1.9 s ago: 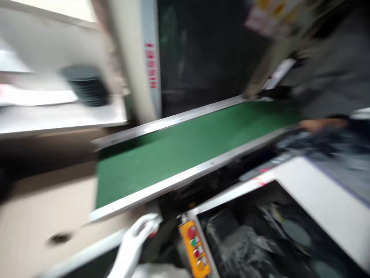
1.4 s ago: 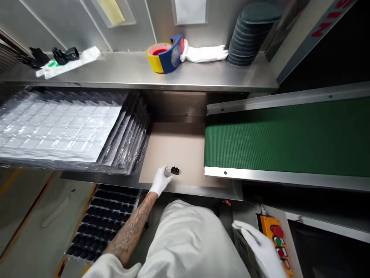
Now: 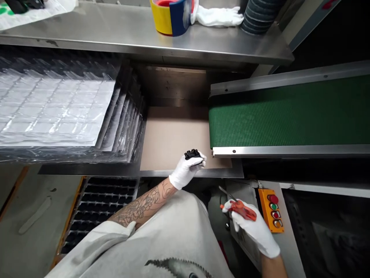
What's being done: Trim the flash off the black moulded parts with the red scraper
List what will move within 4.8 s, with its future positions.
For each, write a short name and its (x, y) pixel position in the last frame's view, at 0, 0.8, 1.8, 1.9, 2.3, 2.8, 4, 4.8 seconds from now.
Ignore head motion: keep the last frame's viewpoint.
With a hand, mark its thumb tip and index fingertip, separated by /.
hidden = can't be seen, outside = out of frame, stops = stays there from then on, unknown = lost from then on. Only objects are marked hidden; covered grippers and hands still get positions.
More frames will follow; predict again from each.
red-handled scraper: (240, 208) (192, 177) (198, 171) (197, 179) (194, 181) (193, 179) (198, 179) (191, 170)
black moulded part: (193, 156) (159, 159) (152, 161) (150, 163) (152, 165) (147, 169) (149, 159) (156, 165)
left hand: (202, 159)/(203, 157) (158, 161)/(162, 158) (162, 165)/(163, 161) (159, 165)/(163, 161) (157, 165)/(160, 161) (155, 170)/(158, 163) (155, 160)/(154, 156) (153, 167)/(158, 163)
right hand: (232, 210)/(228, 206) (196, 182)/(203, 185) (198, 182)/(205, 185) (198, 183)/(205, 186) (198, 186)/(204, 190) (196, 185)/(205, 189) (198, 186)/(206, 190) (192, 180)/(202, 184)

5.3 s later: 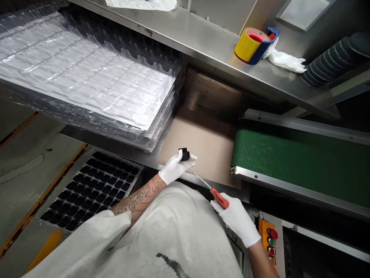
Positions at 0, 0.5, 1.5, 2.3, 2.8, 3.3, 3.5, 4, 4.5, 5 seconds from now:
red-handled scraper: (216, 195) (216, 190) (230, 193) (224, 190) (219, 186) (207, 181) (211, 184) (215, 191) (215, 190) (212, 192)
black moulded part: (184, 154) (190, 157) (187, 161) (183, 161) (186, 161) (186, 165) (185, 163) (184, 163) (187, 162) (185, 160)
left hand: (182, 149)/(189, 155) (191, 154)/(192, 155) (190, 163)/(192, 152) (183, 152)/(189, 158) (189, 164)/(191, 151) (186, 166)/(192, 157) (189, 166)/(192, 159) (187, 157)/(192, 158) (190, 158)/(191, 155) (186, 159)/(190, 157)
right hand: (214, 199)/(219, 205) (214, 197)/(215, 202) (227, 201)/(235, 208) (221, 198)/(230, 205) (222, 193)/(229, 198) (214, 191)/(220, 195) (216, 194)/(222, 199) (216, 203)/(219, 208) (217, 200)/(221, 204) (213, 200)/(215, 204)

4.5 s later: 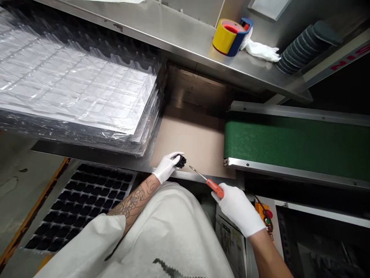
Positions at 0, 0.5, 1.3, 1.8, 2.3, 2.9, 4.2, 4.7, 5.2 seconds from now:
red-handled scraper: (212, 185) (209, 187) (258, 211) (237, 200) (230, 193) (245, 188) hidden hidden hidden
black moulded part: (180, 161) (179, 160) (188, 162) (229, 176) (251, 194) (255, 191) (275, 180) (271, 175) (328, 208)
left hand: (183, 156)/(184, 154) (179, 158)/(183, 156) (189, 158)/(189, 156) (229, 174)/(227, 169) (249, 195)/(243, 181) (253, 191)/(252, 179) (278, 179)/(256, 178) (275, 174)/(255, 172) (343, 225)/(313, 199)
right hand: (215, 194)/(218, 197) (211, 195)/(213, 198) (246, 201)/(245, 201) (238, 193)/(234, 191) (227, 187)/(225, 187) (242, 198)/(238, 191) (261, 182)/(276, 189) (259, 175)/(274, 182) (316, 213)/(340, 228)

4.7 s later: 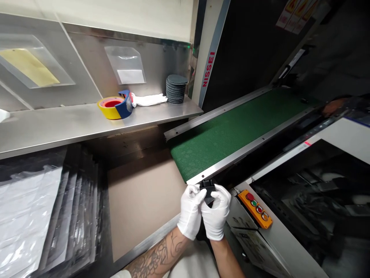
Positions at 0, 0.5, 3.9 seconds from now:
black moulded part: (207, 191) (236, 200) hidden
left hand: (205, 191)/(196, 197) (242, 212)/(229, 197) unknown
right hand: (203, 196)/(213, 194) (236, 207)/(245, 214) outside

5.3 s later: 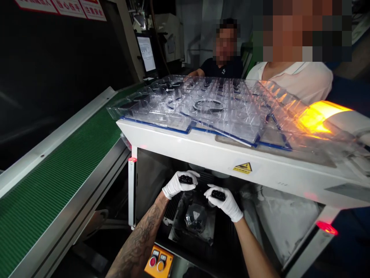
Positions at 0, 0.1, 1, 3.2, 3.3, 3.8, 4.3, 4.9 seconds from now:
black moulded part: (218, 195) (218, 194) outside outside stops
right hand: (208, 196)/(208, 197) (209, 195)/(209, 196) outside outside outside outside outside unknown

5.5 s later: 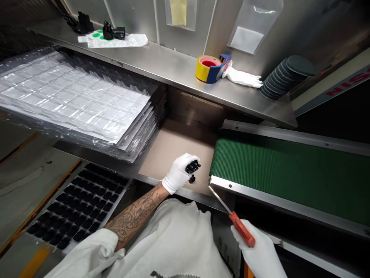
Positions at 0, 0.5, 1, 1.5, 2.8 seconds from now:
red-handled scraper: (237, 223) (231, 225) (227, 224) (228, 224) (214, 214)
black moulded part: (193, 167) (192, 179) (189, 184) (186, 180) (182, 174)
left hand: (195, 168)/(201, 161) (189, 175)/(197, 176) (194, 188)/(196, 183) (196, 188)/(198, 183) (184, 169)/(188, 169)
right hand: (231, 228)/(234, 233) (232, 230)/(235, 239) (229, 234)/(229, 237) (225, 232)/(225, 236) (213, 221)/(213, 227)

